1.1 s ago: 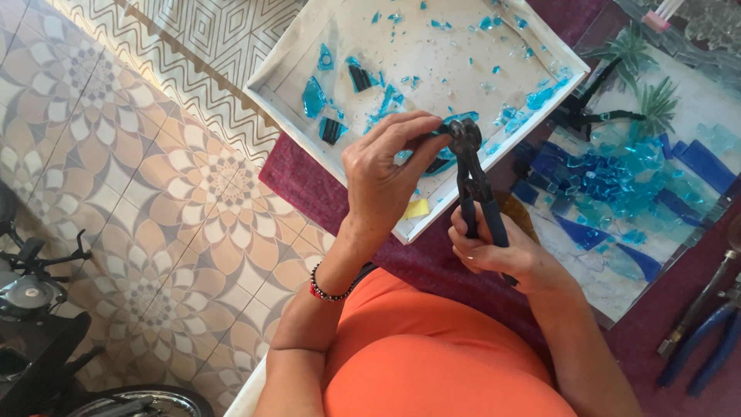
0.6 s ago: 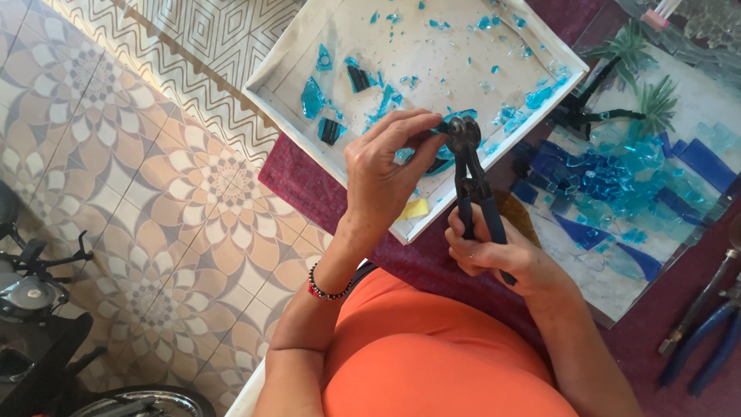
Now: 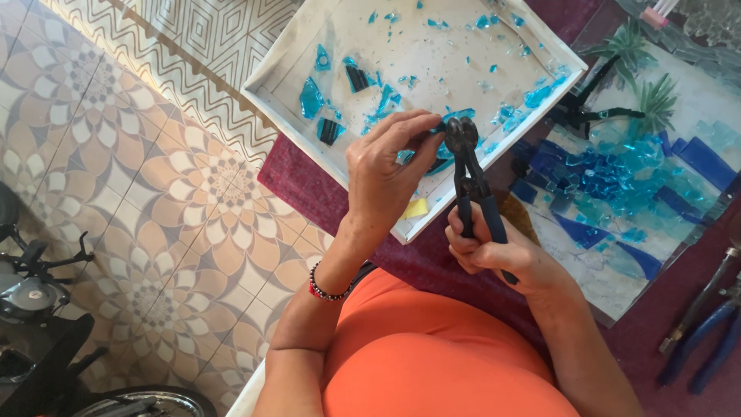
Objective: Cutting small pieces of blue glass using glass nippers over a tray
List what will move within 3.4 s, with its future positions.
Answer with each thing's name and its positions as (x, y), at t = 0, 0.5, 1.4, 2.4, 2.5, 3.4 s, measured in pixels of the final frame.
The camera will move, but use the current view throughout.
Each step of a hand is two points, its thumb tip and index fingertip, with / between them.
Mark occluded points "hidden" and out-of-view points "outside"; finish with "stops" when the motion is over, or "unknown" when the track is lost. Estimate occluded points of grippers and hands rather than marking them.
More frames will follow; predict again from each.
black glass nippers with blue handles: (471, 185) (470, 181) (488, 172) (480, 179) (480, 179) (472, 186)
left hand: (438, 137)/(438, 117) (438, 135)/(438, 115) (439, 134)/(431, 107) (430, 132)/(427, 105) (433, 133)/(432, 114) (440, 135)/(445, 127)
right hand: (467, 261)/(452, 236) (460, 252)/(458, 237) (475, 254)/(463, 223) (467, 259)/(448, 228) (466, 263)/(448, 230) (468, 261)/(452, 236)

